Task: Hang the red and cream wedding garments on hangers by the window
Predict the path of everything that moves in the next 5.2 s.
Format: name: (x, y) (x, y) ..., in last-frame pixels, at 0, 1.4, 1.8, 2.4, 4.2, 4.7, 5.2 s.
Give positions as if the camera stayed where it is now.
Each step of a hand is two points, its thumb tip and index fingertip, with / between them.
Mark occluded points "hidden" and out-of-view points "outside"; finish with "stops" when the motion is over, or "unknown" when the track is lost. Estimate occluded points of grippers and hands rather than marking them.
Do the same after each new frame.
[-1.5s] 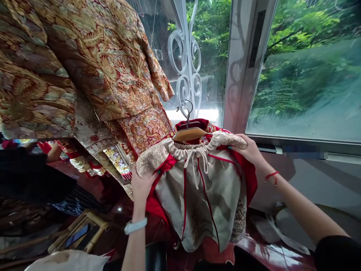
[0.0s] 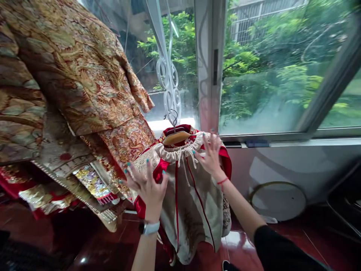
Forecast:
cream skirt with red trim: (189, 192) (193, 182) (193, 182) (193, 182) (193, 182) (193, 182) (183, 210)

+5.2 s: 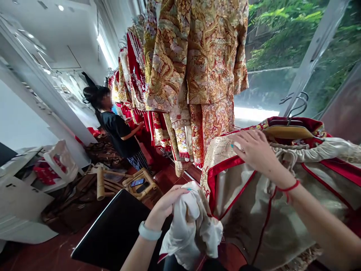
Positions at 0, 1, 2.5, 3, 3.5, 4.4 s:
cream skirt with red trim: (276, 203) (297, 212) hidden (355, 225) (290, 200) (319, 207)
gold embroidered cream jacket: (191, 226) (193, 207) (228, 183) (254, 204) (249, 202) (233, 190)
left hand: (188, 191)/(185, 190) (198, 155)/(196, 155) (239, 143)/(234, 140) (283, 165)/(274, 147) (271, 166)/(269, 153) (312, 166)/(317, 145)
right hand: (231, 150)/(226, 144) (247, 154)/(247, 145) unknown

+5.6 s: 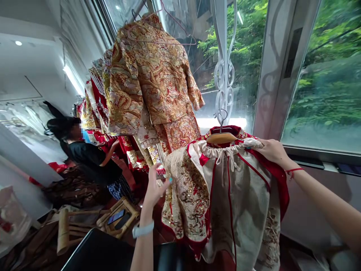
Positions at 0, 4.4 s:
gold embroidered cream jacket: (186, 192) (186, 171)
left hand: (171, 178)/(165, 165) (193, 151)/(195, 147)

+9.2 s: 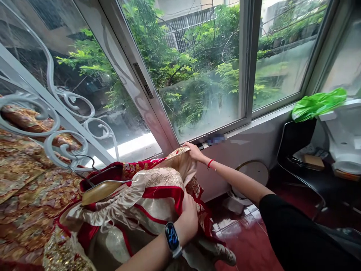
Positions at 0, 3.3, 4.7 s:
gold embroidered cream jacket: (183, 169) (168, 194) (158, 226)
left hand: (192, 212)/(193, 203) (147, 199)/(148, 184) unknown
right hand: (187, 152)/(181, 152) (194, 220)/(188, 196) (150, 192)/(150, 172)

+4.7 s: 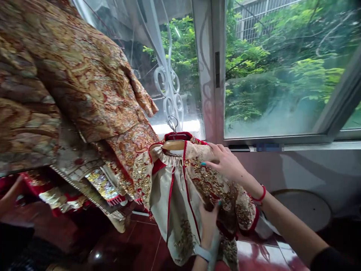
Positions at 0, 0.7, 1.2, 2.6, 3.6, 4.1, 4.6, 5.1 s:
gold embroidered cream jacket: (212, 184) (206, 183) (205, 188) (185, 184) (180, 192) (189, 187) (185, 186) (185, 191)
right hand: (210, 158)/(212, 143) (207, 154)/(210, 149) (195, 154)/(192, 142) (188, 148)/(187, 143) unknown

